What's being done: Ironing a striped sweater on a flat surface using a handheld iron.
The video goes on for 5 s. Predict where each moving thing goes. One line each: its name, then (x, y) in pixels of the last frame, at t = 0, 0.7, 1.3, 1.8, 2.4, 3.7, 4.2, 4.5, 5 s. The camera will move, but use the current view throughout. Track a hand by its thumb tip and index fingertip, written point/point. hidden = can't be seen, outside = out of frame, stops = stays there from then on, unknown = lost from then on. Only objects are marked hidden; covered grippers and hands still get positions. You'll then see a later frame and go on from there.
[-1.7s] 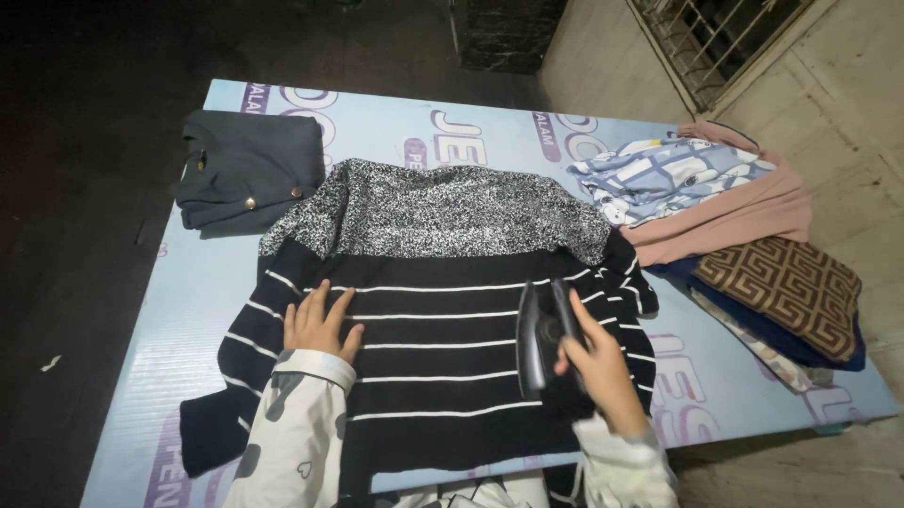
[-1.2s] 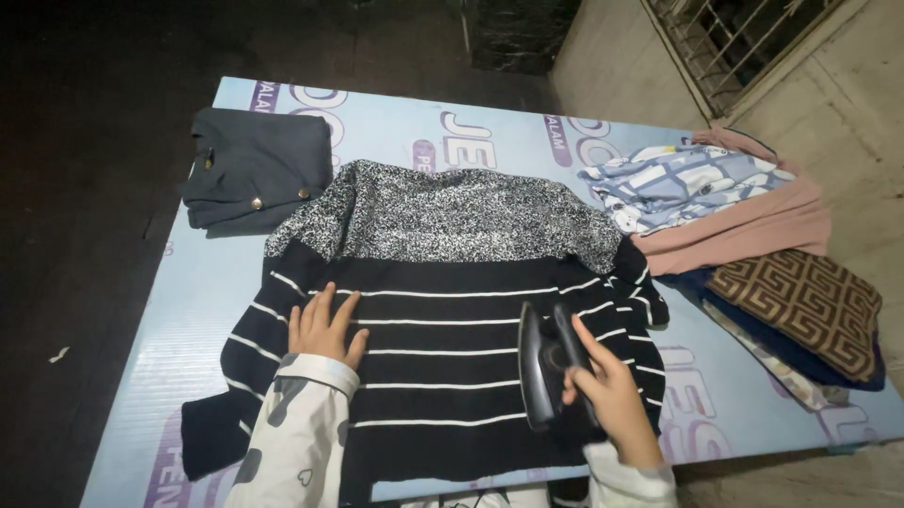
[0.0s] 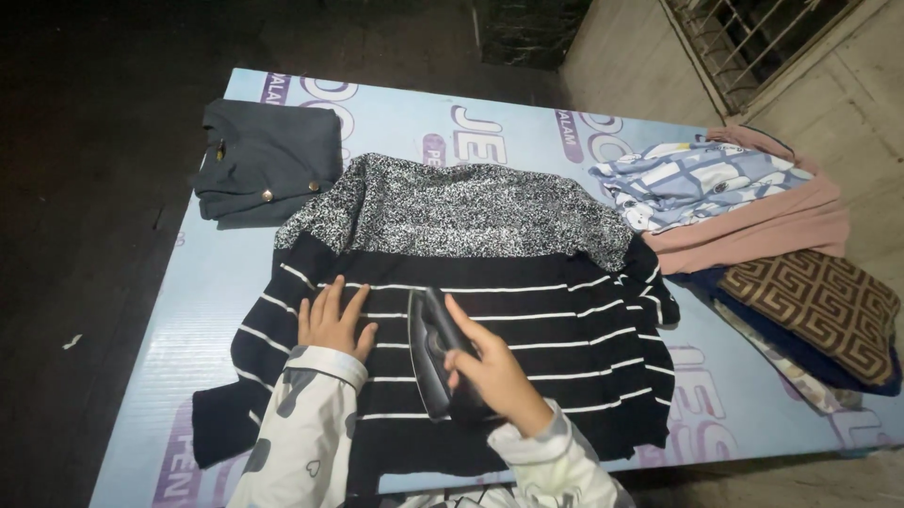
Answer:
black handheld iron: (442, 356) (419, 403) (484, 325) (526, 309) (553, 366) (569, 363) (546, 403) (533, 418) (512, 397)
right hand: (451, 358)/(448, 298) (428, 411)/(430, 343) (497, 319)/(505, 270) (538, 301)/(550, 258) (569, 368)/(582, 316) (583, 360)/(590, 310) (566, 404)/(567, 347) (552, 421)/(552, 363) (527, 405)/(532, 339)

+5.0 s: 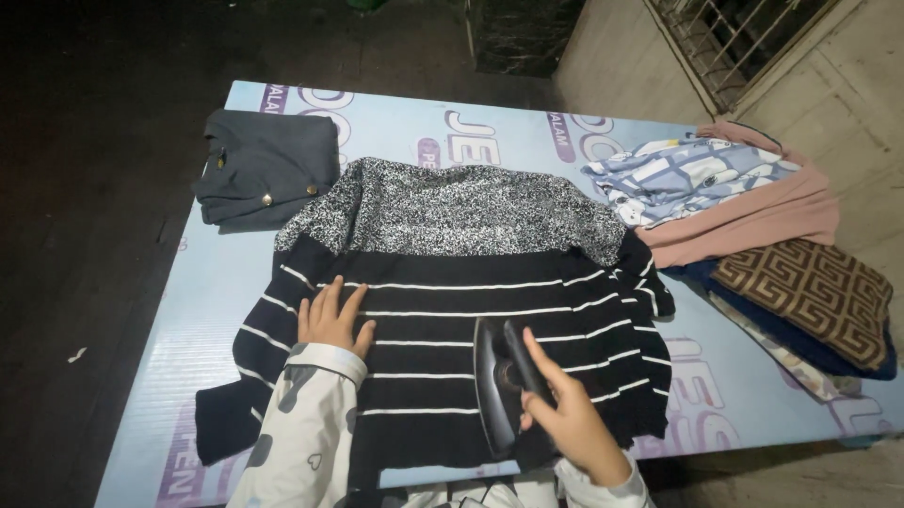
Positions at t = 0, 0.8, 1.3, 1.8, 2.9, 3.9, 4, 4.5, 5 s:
black handheld iron: (508, 388) (476, 377) (449, 374) (440, 346) (471, 335) (538, 324) (549, 346) (557, 306) (572, 373)
right hand: (523, 395)/(526, 331) (489, 383)/(488, 317) (464, 379)/(457, 313) (448, 349)/(442, 286) (481, 333)/(484, 277) (555, 329)/(561, 280) (570, 351)/(577, 299) (573, 302)/(583, 256) (590, 378)/(601, 320)

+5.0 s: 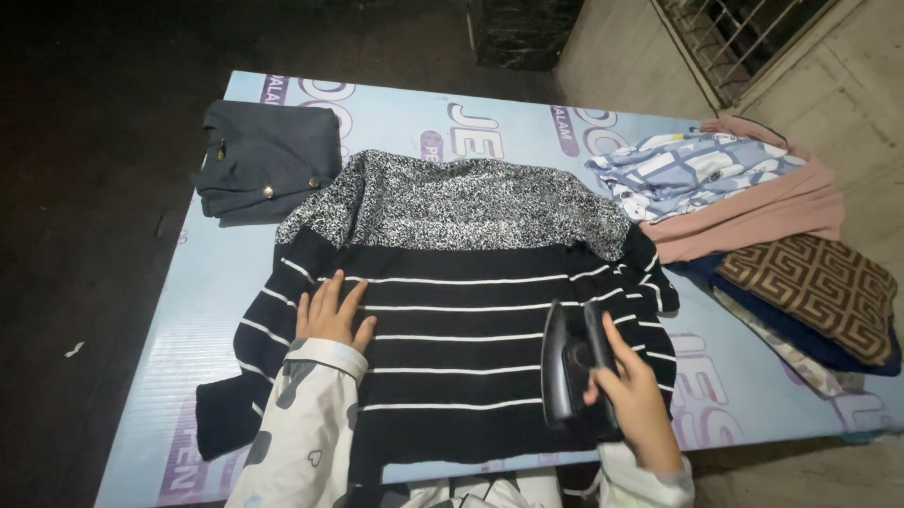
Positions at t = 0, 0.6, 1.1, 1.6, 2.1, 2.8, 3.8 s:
black handheld iron: (578, 367) (548, 299) (538, 355) (535, 298) (533, 377) (521, 356) (510, 368)
right hand: (596, 373)/(607, 314) (563, 298)/(572, 249) (556, 363)/(558, 304) (552, 298)/(557, 247) (551, 385)/(554, 320) (536, 359)/(540, 298) (532, 376)/(528, 312)

